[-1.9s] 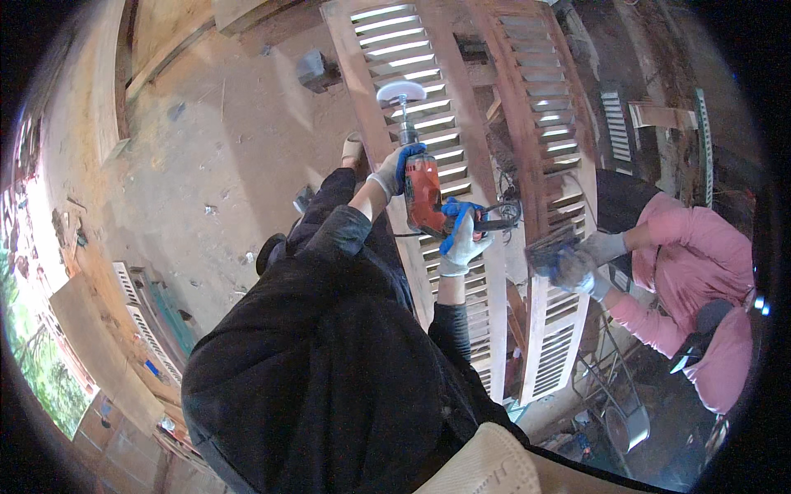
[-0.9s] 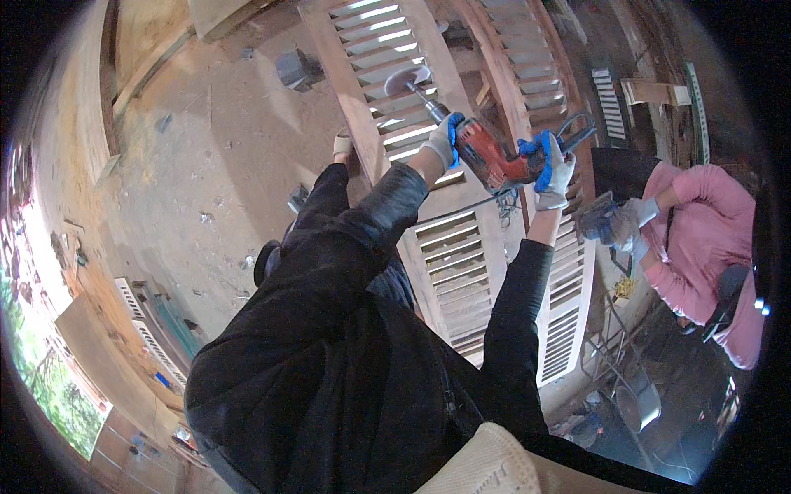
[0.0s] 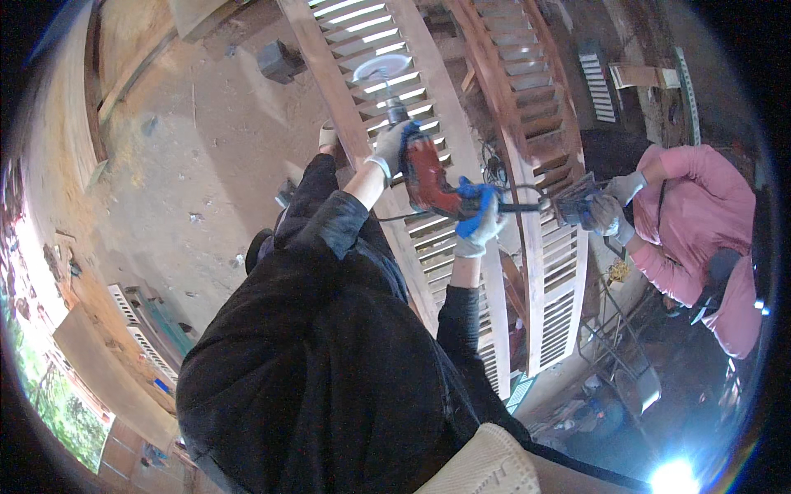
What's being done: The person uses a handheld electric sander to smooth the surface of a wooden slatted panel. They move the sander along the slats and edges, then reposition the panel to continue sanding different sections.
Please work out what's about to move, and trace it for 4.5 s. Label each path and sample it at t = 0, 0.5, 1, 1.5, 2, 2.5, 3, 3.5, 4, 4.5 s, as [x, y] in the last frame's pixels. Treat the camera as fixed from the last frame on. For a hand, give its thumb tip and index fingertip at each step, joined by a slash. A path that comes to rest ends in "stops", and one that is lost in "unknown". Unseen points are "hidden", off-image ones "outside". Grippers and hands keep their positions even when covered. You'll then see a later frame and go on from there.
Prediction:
red electric drill with sanding disc: [424, 169] [413, 188] [406, 181] [426, 176] [457, 157] [416, 178] [401, 196] [422, 207] [410, 201] [483, 179]
left hand: [414, 120]/[416, 126] [409, 138]/[408, 145] [398, 138]/[400, 145] [408, 132]/[416, 139] [438, 119]/[446, 126] [412, 135]/[412, 141] [410, 145]/[407, 149] [422, 157]/[422, 162] [405, 156]/[409, 160] [458, 129]/[464, 141]
right hand: [487, 188]/[487, 188] [467, 206]/[468, 207] [449, 203]/[456, 203] [482, 182]/[483, 182] [520, 153]/[518, 154] [475, 196]/[472, 197] [466, 232]/[461, 230] [463, 245]/[464, 244] [455, 222]/[462, 223] [534, 176]/[527, 181]

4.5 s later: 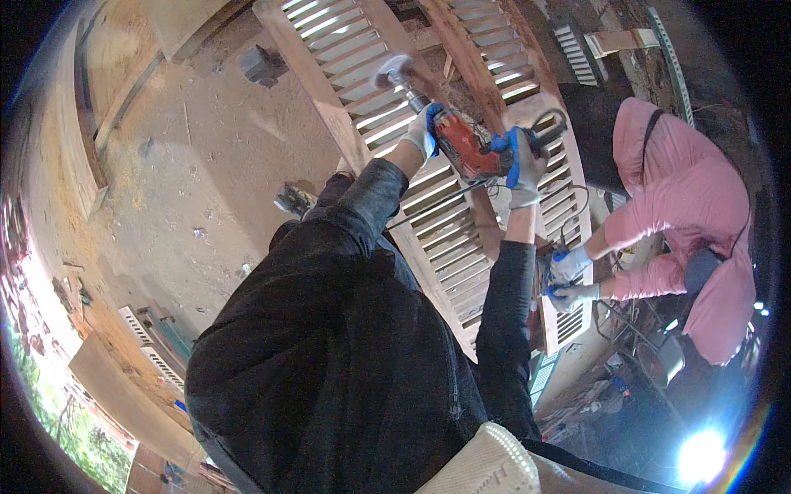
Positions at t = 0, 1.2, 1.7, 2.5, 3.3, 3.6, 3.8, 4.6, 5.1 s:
red electric drill with sanding disc: [462, 143] [416, 189] [399, 188] [435, 191] [419, 197] [423, 210] [430, 197] [423, 201] [442, 182]
left hand: [432, 102]/[440, 113] [406, 146]/[404, 150] [395, 143]/[394, 151] [419, 142]/[419, 146] [406, 150]/[406, 154] [416, 163]/[415, 163] [420, 152]/[419, 153] [415, 152]/[417, 155] [421, 137]/[429, 145]
right hand: [509, 128]/[504, 134] [466, 203]/[464, 205] [457, 204]/[449, 210] [492, 209]/[487, 210] [478, 214]/[472, 216] [481, 231]/[475, 233] [487, 224]/[479, 226] [474, 223]/[469, 225] [487, 190]/[491, 190]

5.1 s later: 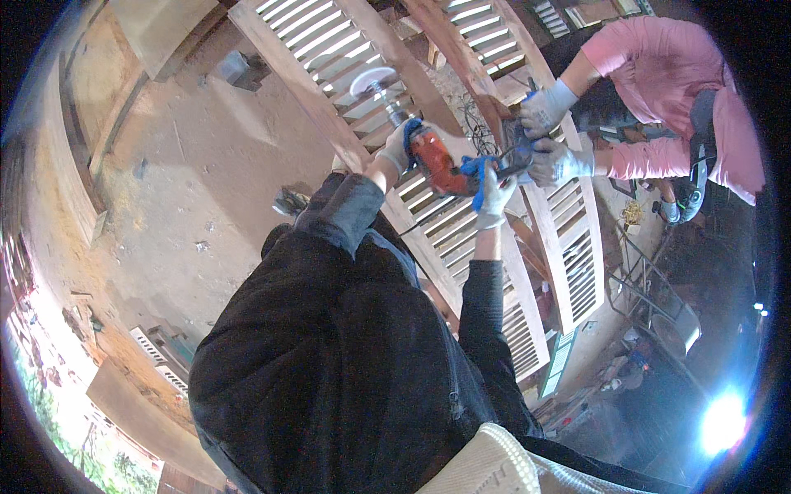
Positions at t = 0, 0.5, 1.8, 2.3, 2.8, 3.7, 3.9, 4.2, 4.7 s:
red electric drill with sanding disc: [434, 158] [451, 128] [409, 180] [436, 156] [435, 180] [411, 204] [433, 189] [464, 166] [458, 192]
left hand: [410, 119]/[418, 126] [421, 97]/[437, 102] [385, 138]/[389, 147] [420, 123]/[428, 131] [411, 139]/[416, 145] [399, 160]/[401, 165] [416, 147]/[420, 154] [437, 132]/[446, 138] [439, 147]/[441, 150]
right hand: [478, 159]/[482, 159] [496, 106]/[499, 106] [453, 187]/[454, 186] [488, 155]/[488, 154] [489, 180]/[485, 184] [458, 212]/[464, 208] [484, 189]/[487, 187] [505, 153]/[504, 154] [512, 208]/[512, 208]

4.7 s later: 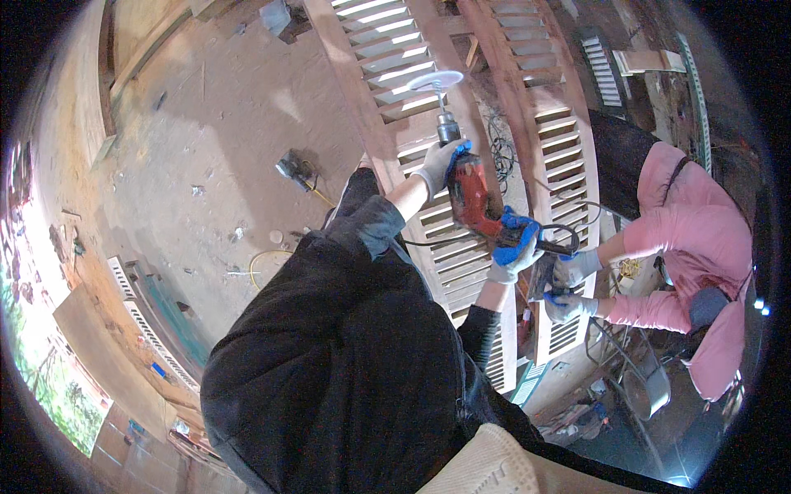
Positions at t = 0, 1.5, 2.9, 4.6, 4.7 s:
red electric drill with sanding disc: [470, 189] [459, 192] [464, 211] [445, 238] [453, 239]
left hand: [461, 140]/[462, 144] [449, 144]/[449, 149] [462, 165]/[455, 169] [445, 196]/[446, 200] [447, 194]/[447, 198]
right hand: [523, 219]/[522, 220] [510, 209]/[510, 209] [528, 249]/[514, 246] [491, 256]/[490, 255] [493, 255]/[492, 254]

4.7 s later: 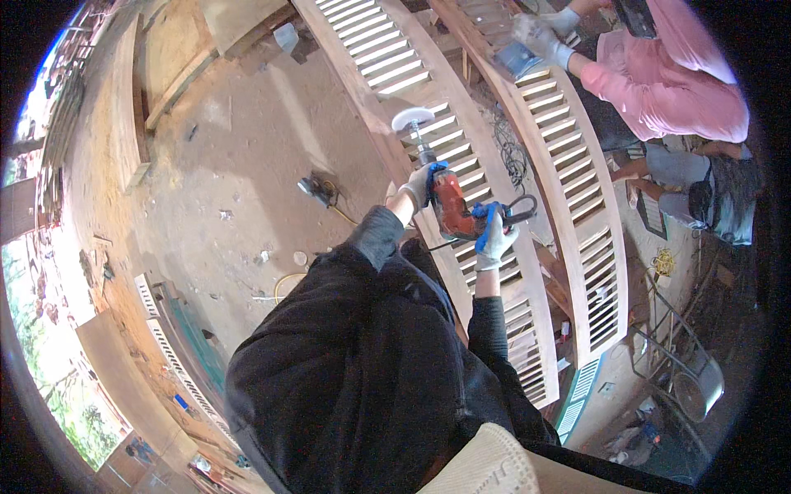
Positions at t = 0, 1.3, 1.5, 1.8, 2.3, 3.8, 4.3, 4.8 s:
red electric drill with sanding disc: [449, 201] [439, 194] [438, 203] [436, 199] [449, 192] [467, 206] [457, 208] [450, 224]
left hand: [435, 162]/[437, 167] [441, 153]/[438, 159] [431, 163]/[428, 168] [431, 158]/[431, 164] [436, 155]/[436, 162] [456, 168]/[459, 174] [443, 170]/[446, 177] [447, 184]/[448, 189]
right hand: [490, 202]/[489, 203] [499, 204]/[491, 207] [495, 207]/[490, 212] [492, 202]/[495, 204] [503, 188]/[501, 188] [518, 211]/[515, 212] [510, 208]/[510, 208] [507, 241]/[503, 244]

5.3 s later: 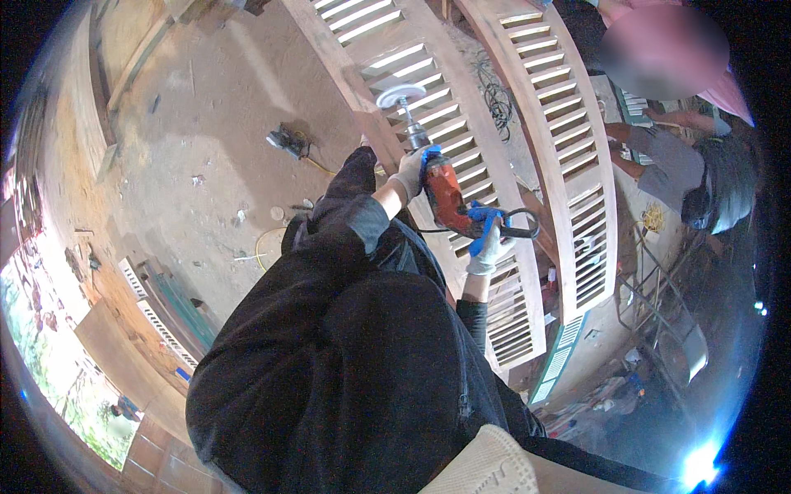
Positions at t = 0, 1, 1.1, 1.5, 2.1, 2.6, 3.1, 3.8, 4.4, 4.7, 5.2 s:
red electric drill with sanding disc: [442, 188] [475, 166] [464, 170] [434, 189] [464, 179] [461, 201] [450, 202] [441, 202] [482, 171] [449, 178] [459, 183]
left hand: [434, 148]/[435, 148] [466, 122]/[466, 126] [456, 126]/[456, 129] [432, 145]/[432, 149] [457, 136]/[458, 140] [457, 155]/[460, 160] [444, 160]/[444, 161] [433, 157]/[437, 160] [475, 132]/[479, 146] [441, 144]/[447, 152] [450, 137]/[454, 145]
right hand: [492, 211]/[489, 213] [531, 193]/[527, 192] [521, 197]/[517, 196] [491, 216]/[485, 216] [516, 202]/[515, 203] [517, 223]/[514, 222] [501, 228]/[492, 229] [488, 225]/[490, 224] [524, 200]/[521, 203] [500, 201]/[500, 200] [508, 212]/[511, 210]

